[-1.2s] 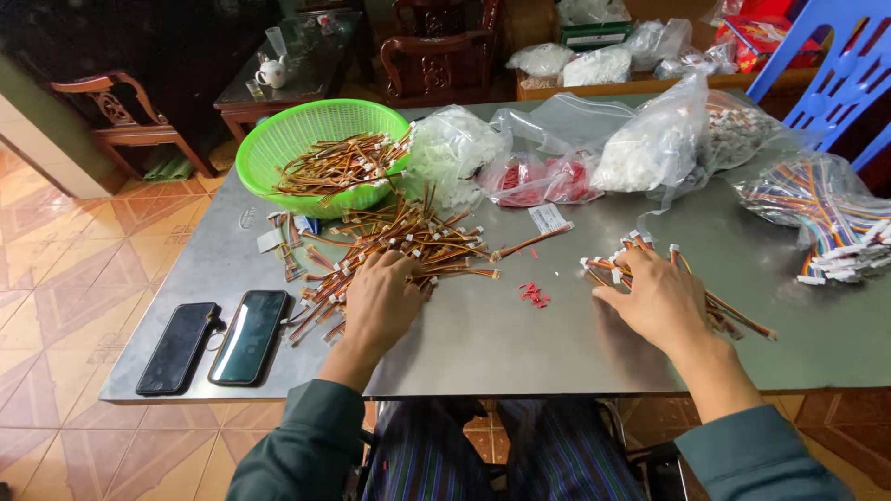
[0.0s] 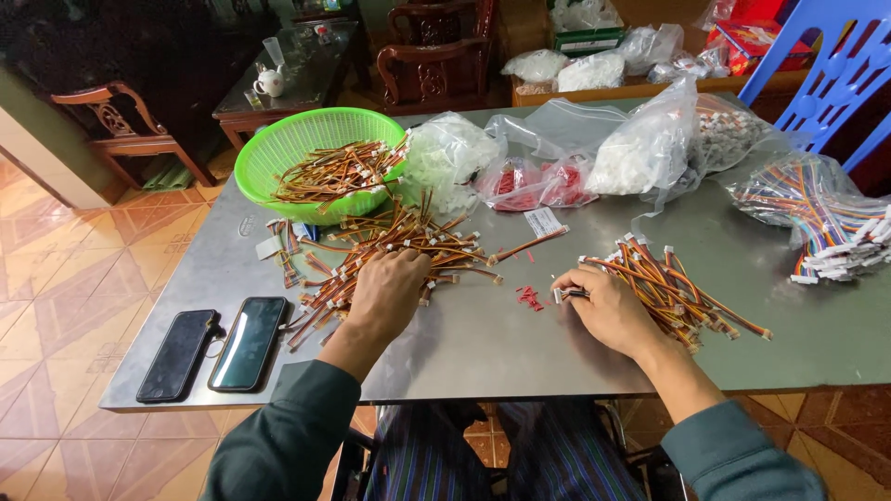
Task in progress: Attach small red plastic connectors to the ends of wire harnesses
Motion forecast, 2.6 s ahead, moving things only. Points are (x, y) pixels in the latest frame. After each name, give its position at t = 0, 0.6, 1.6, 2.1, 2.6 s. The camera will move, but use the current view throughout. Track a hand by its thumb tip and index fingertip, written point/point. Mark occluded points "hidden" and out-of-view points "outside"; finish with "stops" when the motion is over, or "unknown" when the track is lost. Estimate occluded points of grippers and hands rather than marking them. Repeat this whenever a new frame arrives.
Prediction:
orange-brown wire harness: (464, 270) (485, 285) (454, 259) (538, 298) (501, 316)
short black-wired piece with white plug: (568, 292) (552, 308) (607, 271) (532, 332) (529, 332)
small red plastic connector: hidden hidden (580, 263) (500, 306) (496, 312)
left hand: (413, 279)/(418, 279) (445, 295)/(446, 291) (449, 292)/(449, 287) (494, 314)/(494, 303) (502, 318)/(499, 312)
right hand: (571, 298)/(557, 295) (556, 309)/(553, 308) (588, 275)/(578, 262) (521, 319)/(505, 308) (513, 328)/(497, 314)

